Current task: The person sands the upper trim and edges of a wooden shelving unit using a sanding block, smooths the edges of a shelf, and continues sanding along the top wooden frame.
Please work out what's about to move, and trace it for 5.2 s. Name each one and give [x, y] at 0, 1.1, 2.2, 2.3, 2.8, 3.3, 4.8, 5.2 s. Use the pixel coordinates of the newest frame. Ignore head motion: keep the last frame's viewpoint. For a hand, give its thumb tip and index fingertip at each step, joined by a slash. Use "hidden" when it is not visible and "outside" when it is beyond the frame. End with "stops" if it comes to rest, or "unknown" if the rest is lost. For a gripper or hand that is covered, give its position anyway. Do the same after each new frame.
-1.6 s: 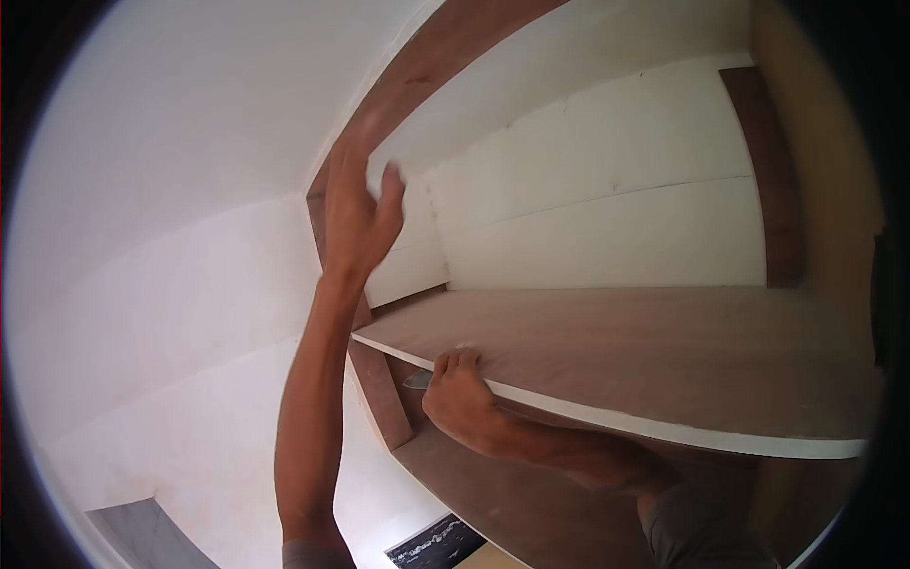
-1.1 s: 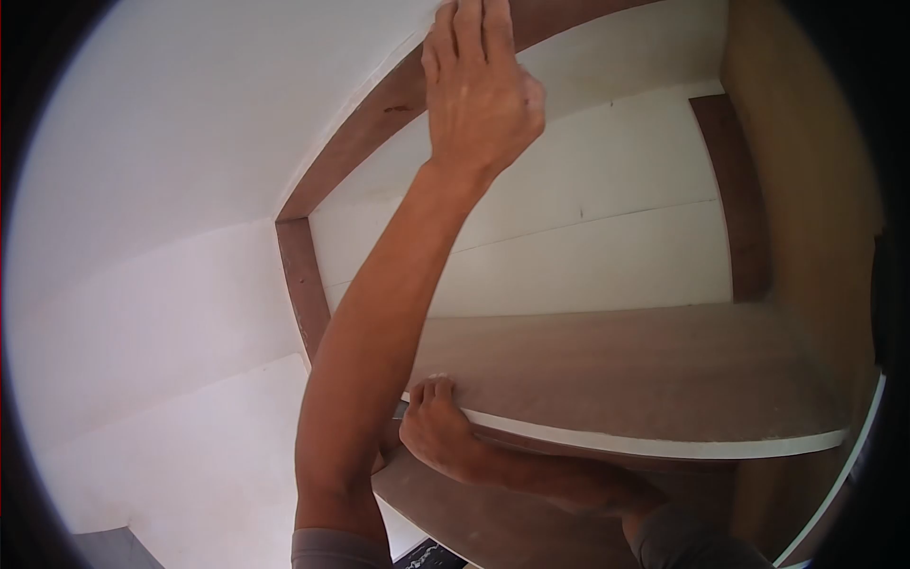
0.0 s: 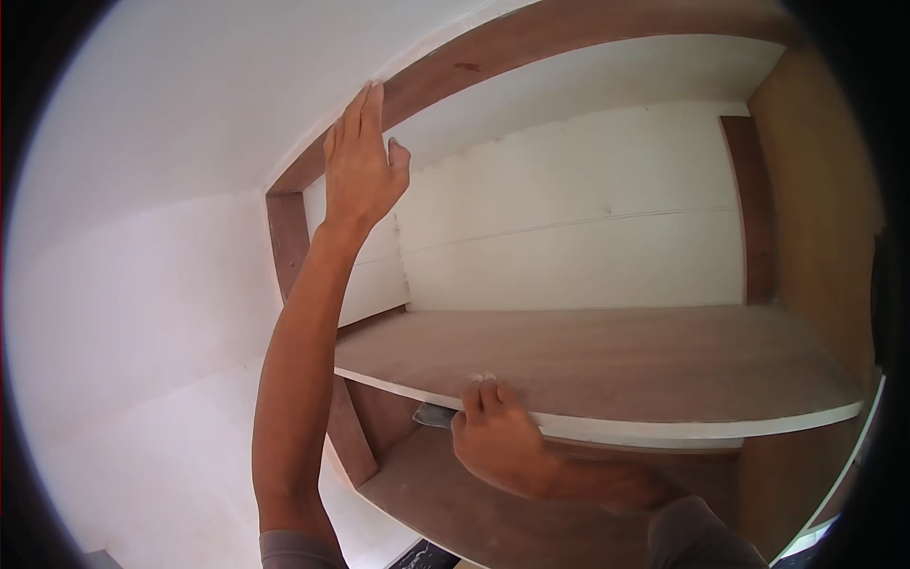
folded dark gray sandpaper: [435, 415] [392, 455] [357, 453] [359, 453] [362, 445] [370, 469] [368, 455] [324, 443]
left hand: [389, 141]/[378, 83] [356, 486]/[380, 456] [329, 451]/[341, 440] [334, 448]/[341, 439] [345, 440]/[345, 430] [369, 460]/[368, 453] [392, 480]/[369, 462] [328, 443]/[325, 436]
right hand: [472, 430]/[478, 410] [407, 439]/[399, 453] [390, 440]/[386, 448] [391, 440]/[386, 448] [379, 434]/[384, 396] [373, 441]/[376, 436] [380, 418]/[374, 423] [390, 448]/[387, 416]

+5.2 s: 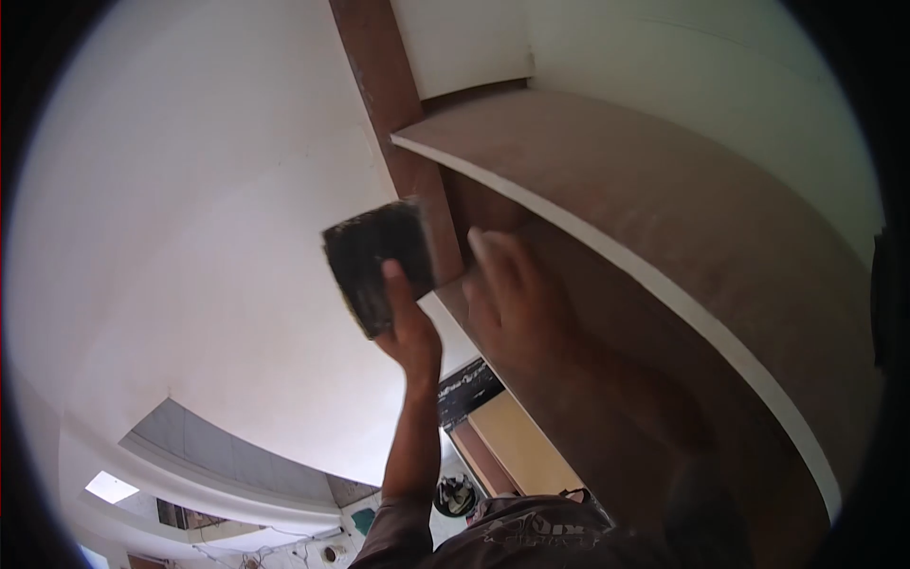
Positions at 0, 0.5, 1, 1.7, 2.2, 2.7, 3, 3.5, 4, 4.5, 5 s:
folded dark gray sandpaper: [378, 263] hidden hidden hidden hidden hidden hidden [415, 89] [474, 234] [556, 162] outside
right hand: [473, 286]/[479, 233] [599, 284]/[614, 230] [587, 289]/[605, 254] [584, 286]/[605, 251] [581, 280]/[605, 245] [586, 289]/[612, 251] [578, 291]/[606, 242] [550, 300]/[594, 221] [491, 313]/[482, 210] [535, 241]/[531, 123] outside

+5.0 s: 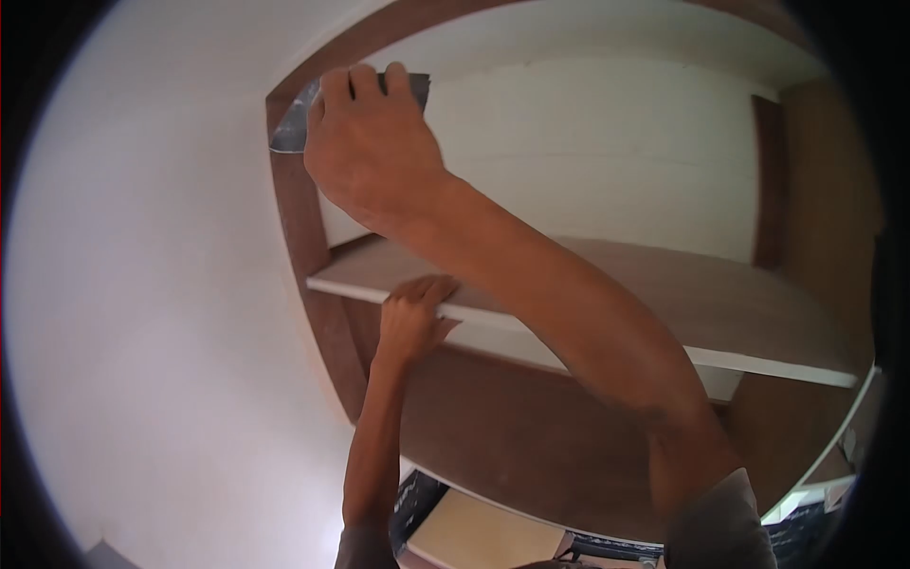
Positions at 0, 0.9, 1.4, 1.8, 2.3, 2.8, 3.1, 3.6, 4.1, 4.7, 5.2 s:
folded dark gray sandpaper: [348, 111] outside outside outside [457, 4] [459, 4] [451, 2] outside outside outside outside
right hand: [337, 143]/[336, 110] outside outside [487, 28]/outside [495, 17]/outside [518, 5]/outside [503, 7]/outside outside outside outside outside

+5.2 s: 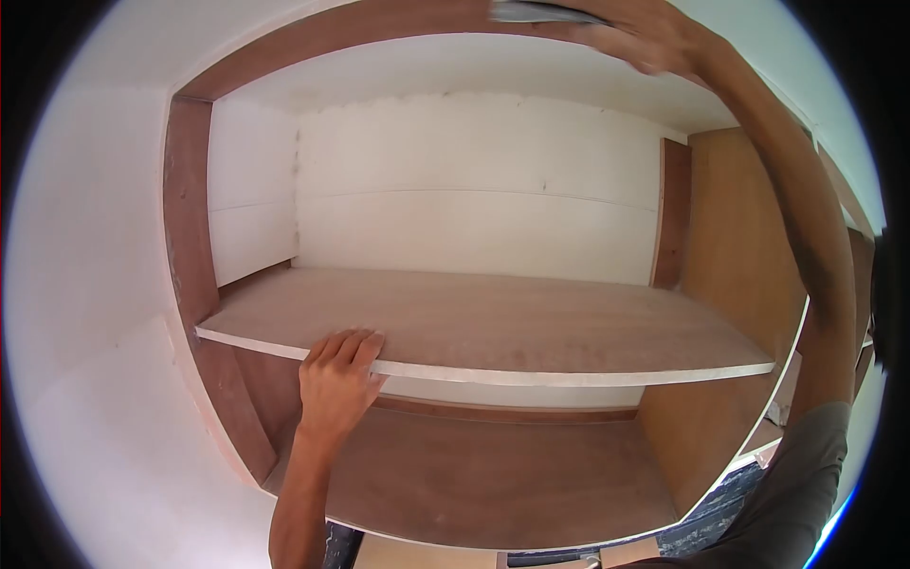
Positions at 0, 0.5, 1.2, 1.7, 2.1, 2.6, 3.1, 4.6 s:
folded dark gray sandpaper: [543, 11] [572, 19] [536, 7] [595, 15] [599, 16] [576, 15] [379, 16] [596, 20]
right hand: [595, 36]/outside [609, 52]/outside [587, 33]/outside [630, 41]/outside [631, 46]/outside [580, 31]/outside [446, 10]/outside [631, 47]/outside

